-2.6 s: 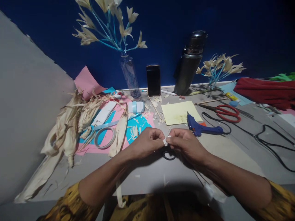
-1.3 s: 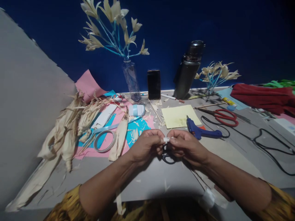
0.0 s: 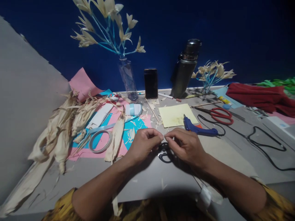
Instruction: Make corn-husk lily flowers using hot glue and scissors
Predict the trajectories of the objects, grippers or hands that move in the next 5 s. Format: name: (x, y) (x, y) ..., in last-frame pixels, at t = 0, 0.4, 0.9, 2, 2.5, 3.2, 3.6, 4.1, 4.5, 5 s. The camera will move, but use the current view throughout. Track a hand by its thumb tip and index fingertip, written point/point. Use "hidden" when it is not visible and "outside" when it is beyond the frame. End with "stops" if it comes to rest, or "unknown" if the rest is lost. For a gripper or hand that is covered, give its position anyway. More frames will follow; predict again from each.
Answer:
small white piece of double-sided tape: (165, 139) (165, 137) (165, 139) (165, 145) (163, 146) (163, 145) (163, 144) (163, 143) stops
left hand: (165, 138)/(162, 142) (168, 138)/(165, 141) (168, 139)/(163, 144) (168, 143)/(164, 148) (168, 142)/(163, 146) (168, 143)/(163, 145) (168, 141)/(163, 145) (169, 141)/(163, 145) stops
right hand: (168, 138)/(166, 141) (169, 138)/(166, 141) (167, 138)/(166, 143) (167, 145)/(168, 148) (166, 146)/(165, 146) (165, 145)/(166, 147) (165, 145)/(165, 146) stops

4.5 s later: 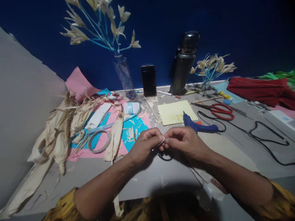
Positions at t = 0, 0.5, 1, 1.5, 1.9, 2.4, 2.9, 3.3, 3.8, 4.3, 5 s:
small white piece of double-sided tape: (162, 141) (163, 141) (162, 140) (163, 139) (163, 139) (163, 139) (164, 140) (166, 142) (166, 141) (166, 144) (168, 136)
left hand: (167, 137)/(161, 144) (167, 137)/(162, 144) (166, 136)/(161, 143) (166, 135)/(162, 142) (166, 135)/(161, 142) (166, 135)/(162, 142) (167, 135)/(162, 144) (169, 139)/(164, 145) (168, 136)/(162, 143) (170, 138)/(163, 145) (164, 133)/(160, 133)
right hand: (163, 142)/(163, 144) (164, 142)/(163, 143) (163, 140)/(164, 142) (164, 141)/(164, 141) (165, 141)/(163, 142) (164, 141)/(164, 143) (165, 141)/(164, 145) (166, 143)/(169, 144) (164, 140)/(166, 143) (167, 143)/(168, 144) (169, 138)/(170, 142)

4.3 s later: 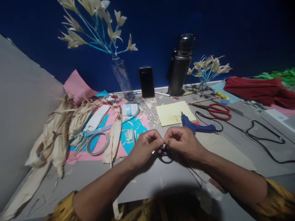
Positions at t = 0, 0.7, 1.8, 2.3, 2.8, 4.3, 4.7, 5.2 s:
small white piece of double-sided tape: (164, 145) (166, 137) (162, 142) hidden hidden (161, 142) (160, 141) (162, 143)
left hand: (167, 139)/(161, 146) (162, 134)/(158, 134) (159, 142)/(160, 147) (160, 141)/(161, 147) (160, 145)/(161, 149) (163, 140)/(161, 147) (161, 141)/(160, 146) (161, 142)/(161, 146)

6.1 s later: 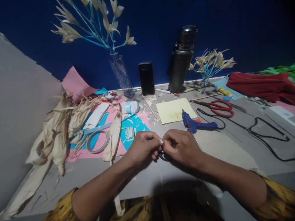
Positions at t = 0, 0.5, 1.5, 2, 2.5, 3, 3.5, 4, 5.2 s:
small white piece of double-sided tape: (161, 141) (161, 136) (168, 127) (166, 125) (164, 133) (164, 133) (164, 137) (151, 160) (151, 160)
left hand: (161, 143)/(162, 145) (157, 140)/(157, 142) (167, 135)/(166, 124) (165, 131)/(162, 127) (167, 134)/(161, 136) (167, 134)/(162, 131) (164, 138)/(159, 139) (150, 132)/(144, 133) (124, 143)/(121, 145)
right hand: (168, 141)/(167, 146) (166, 133)/(170, 138) (171, 129)/(172, 131) (169, 128)/(170, 130) (166, 131)/(168, 134) (165, 131)/(168, 134) (167, 132)/(165, 135) (175, 119)/(171, 121) (143, 131)/(146, 132)

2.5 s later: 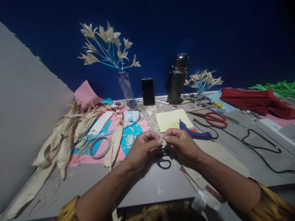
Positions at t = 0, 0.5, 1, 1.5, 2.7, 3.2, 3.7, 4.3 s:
small white piece of double-sided tape: (162, 141) (162, 141) (163, 145) (150, 167) stops
small corn-husk lily with blue base: hidden hidden hidden hidden (141, 141) (152, 141) stops
left hand: (164, 141)/(159, 142) (164, 141)/(159, 138) (161, 144)/(157, 145) (149, 138)/(144, 139) (126, 148)/(123, 149) (142, 144)/(140, 145) (146, 149)/(147, 150) (148, 150)/(149, 152)
right hand: (163, 138)/(165, 141) (163, 138)/(165, 141) (164, 139)/(162, 142) (171, 127)/(169, 130) (143, 139)/(146, 139) (152, 139)/(156, 139) stops

